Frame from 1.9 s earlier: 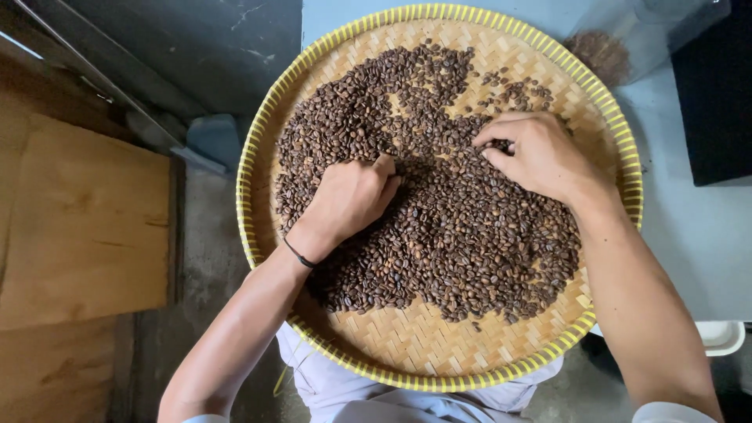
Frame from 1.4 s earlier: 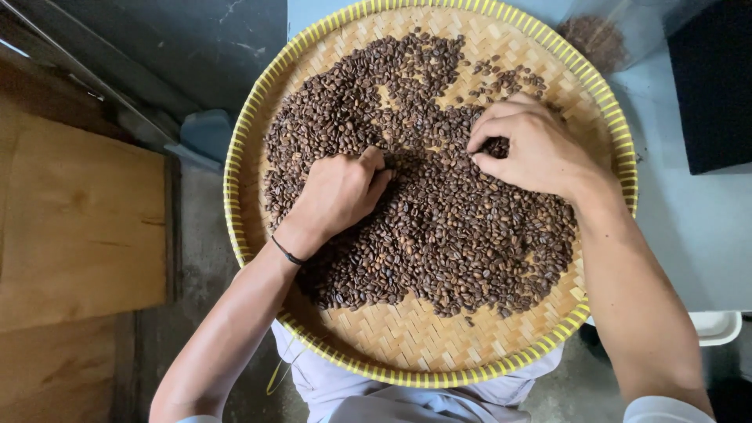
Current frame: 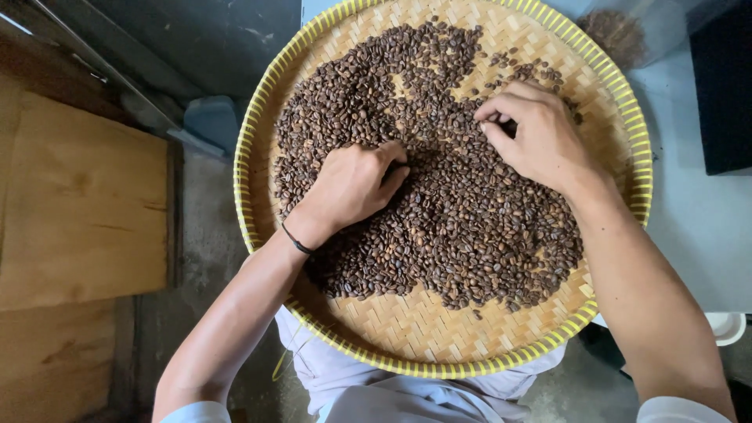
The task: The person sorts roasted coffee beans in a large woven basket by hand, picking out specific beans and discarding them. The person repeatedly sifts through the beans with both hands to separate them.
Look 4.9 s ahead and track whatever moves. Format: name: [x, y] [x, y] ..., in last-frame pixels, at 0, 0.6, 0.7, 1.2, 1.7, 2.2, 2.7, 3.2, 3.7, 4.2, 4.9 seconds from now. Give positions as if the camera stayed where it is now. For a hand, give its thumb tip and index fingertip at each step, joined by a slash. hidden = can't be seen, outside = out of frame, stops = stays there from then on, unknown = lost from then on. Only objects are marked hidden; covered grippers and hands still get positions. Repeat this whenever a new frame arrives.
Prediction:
left hand: [402, 179]/[402, 165] [400, 147]/[394, 127] [381, 114]/[380, 102] [374, 74]/[375, 84] [394, 103]/[397, 99] [425, 132]/[425, 126] [445, 150]/[450, 141] [461, 177]/[459, 176] [439, 144]/[442, 137] [437, 130]/[447, 124] [444, 58]/[485, 82]
right hand: [490, 128]/[483, 121] [476, 156]/[466, 158] [477, 151]/[469, 153] [477, 148]/[468, 150] [485, 150]/[476, 151] [528, 115]/[525, 109] [491, 124]/[486, 117] [519, 133]/[511, 133] [491, 144]/[483, 146] [500, 115]/[498, 99] [479, 107]/[481, 95]

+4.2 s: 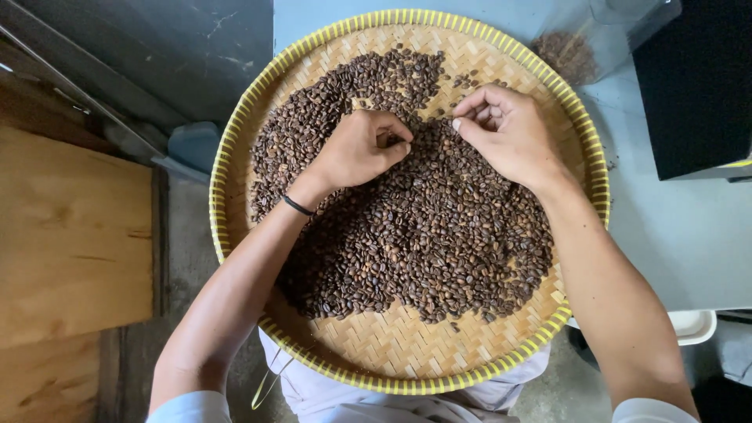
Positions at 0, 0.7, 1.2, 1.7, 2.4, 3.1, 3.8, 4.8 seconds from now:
pile of roasted coffee beans: [399, 197] [399, 197] [399, 197] [399, 197] [421, 194] [425, 194] [414, 184] [391, 185]
small handful of coffee beans: hidden [422, 128] [459, 108] hidden hidden hidden hidden hidden
left hand: [404, 150]/[414, 144] [404, 83]/[446, 104] [426, 57]/[462, 79] [482, 68]/[535, 65] [415, 167]/[405, 114] [389, 219]/[386, 166] [376, 266]/[382, 223] [358, 253]/[335, 193]
right hand: [462, 134]/[459, 119] [440, 128]/[441, 116] [493, 78]/[470, 74] [500, 82]/[477, 81] [490, 74]/[507, 114] outside [552, 73]/[521, 45] [409, 237]/[359, 216]

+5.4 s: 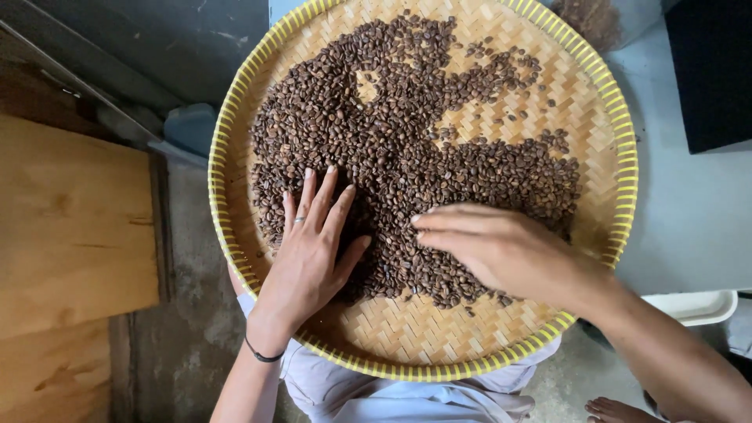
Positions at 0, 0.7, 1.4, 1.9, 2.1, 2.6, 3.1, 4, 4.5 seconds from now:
pile of roasted coffee beans: [405, 167] [397, 168] [391, 174] [402, 163] [402, 161] [410, 178] [394, 178] stops
left hand: [367, 239]/[352, 187] [369, 231]/[361, 187] [386, 227]/[387, 202] [416, 208]/[422, 200] [421, 207]/[420, 199] [419, 164]/[411, 166] [434, 121]/[435, 133] [405, 105]/[407, 128] [406, 106]/[421, 133]
right hand: [455, 248]/[418, 244] [498, 241]/[478, 238] [441, 200]/[435, 190] [468, 173]/[459, 162] [469, 173]/[461, 162] [472, 185]/[461, 175] [474, 169]/[467, 164] [476, 157]/[463, 150] [461, 163]/[455, 154]

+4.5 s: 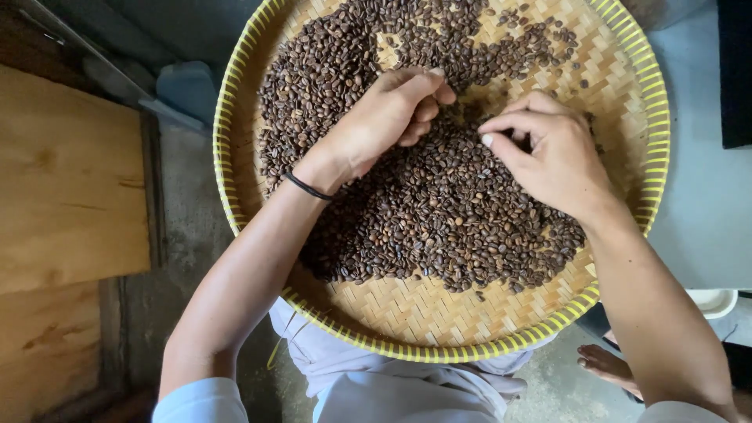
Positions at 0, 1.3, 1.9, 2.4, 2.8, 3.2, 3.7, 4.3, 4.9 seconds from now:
pile of roasted coffee beans: [425, 150] [425, 150] [425, 150] [425, 150] [425, 150] [425, 150] [425, 150] [410, 149] [404, 158]
left hand: [438, 75]/[450, 106] [439, 140]/[445, 145] [427, 88]/[435, 96] [456, 99]/[473, 120] [446, 80]/[476, 124] [440, 73]/[481, 119] [389, 36]/[363, 78] [400, 116]/[394, 116] [406, 107]/[407, 113]
right hand: [486, 142]/[481, 132] [543, 95]/[535, 91] [522, 149]/[521, 143] [472, 141]/[479, 129] [473, 127]/[483, 120] [466, 138]/[465, 123] [446, 190]/[414, 192] [477, 120]/[456, 105] [425, 175]/[425, 171]

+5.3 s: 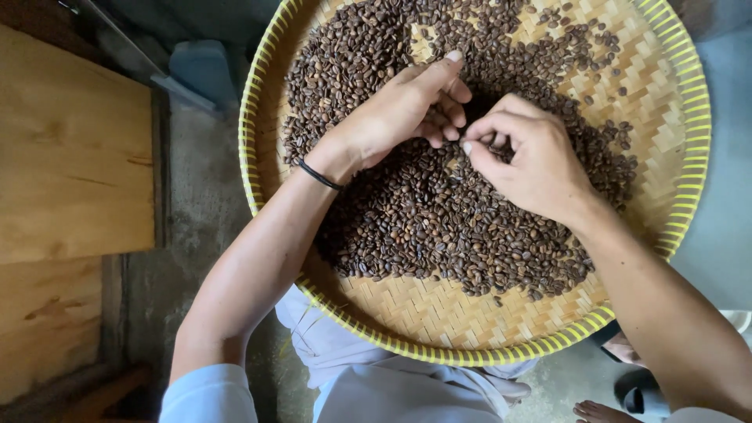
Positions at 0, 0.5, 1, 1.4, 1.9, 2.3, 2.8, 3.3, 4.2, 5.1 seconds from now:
small handful of coffee beans: hidden hidden hidden hidden [447, 132] [445, 131] [443, 129] [441, 128] [454, 130] [433, 110]
left hand: [458, 56]/[469, 108] [463, 64]/[452, 114] [450, 58]/[441, 106] [456, 60]/[458, 110] [467, 69]/[488, 127] [454, 62]/[457, 108] [454, 61]/[462, 112] [464, 72]/[487, 118] [457, 57]/[503, 118] [434, 45]/[478, 87]
right hand: [472, 149]/[470, 143] [472, 139]/[472, 136] [460, 176]/[453, 164] [455, 175]/[457, 168] [478, 134]/[480, 125] [477, 189]/[467, 180] [469, 192]/[465, 183] [495, 138]/[489, 136] [508, 137]/[502, 110] [514, 152]/[508, 149]

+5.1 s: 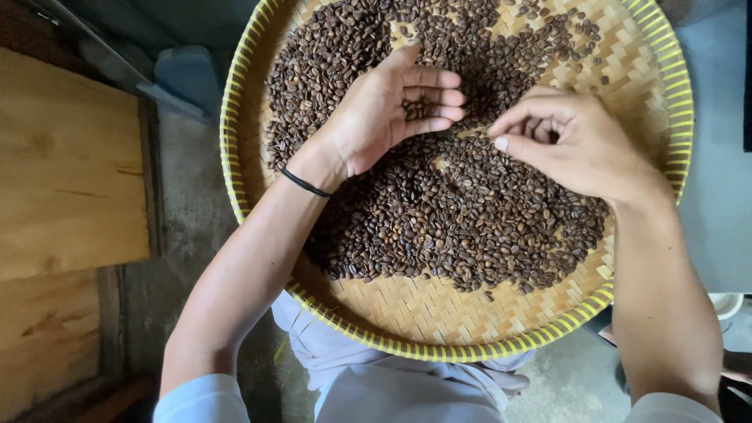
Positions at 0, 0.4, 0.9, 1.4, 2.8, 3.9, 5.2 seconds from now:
pile of roasted coffee beans: [432, 150] [432, 150] [432, 150] [432, 150] [432, 150] [461, 148] [444, 141]
small handful of coffee beans: [415, 109] [417, 110] [445, 140] [432, 130] hidden hidden hidden
left hand: [411, 44]/[459, 84] [416, 45]/[463, 85] [455, 77]/[492, 130] [437, 67]/[480, 114] [553, 104]/[556, 57] [407, 226]/[403, 170] [403, 148]/[399, 102]
right hand: [500, 147]/[493, 144] [494, 206]/[486, 203] [492, 151]/[483, 143] [496, 201]/[482, 193] [544, 72]/[466, 82] outside [546, 115]/[543, 72]

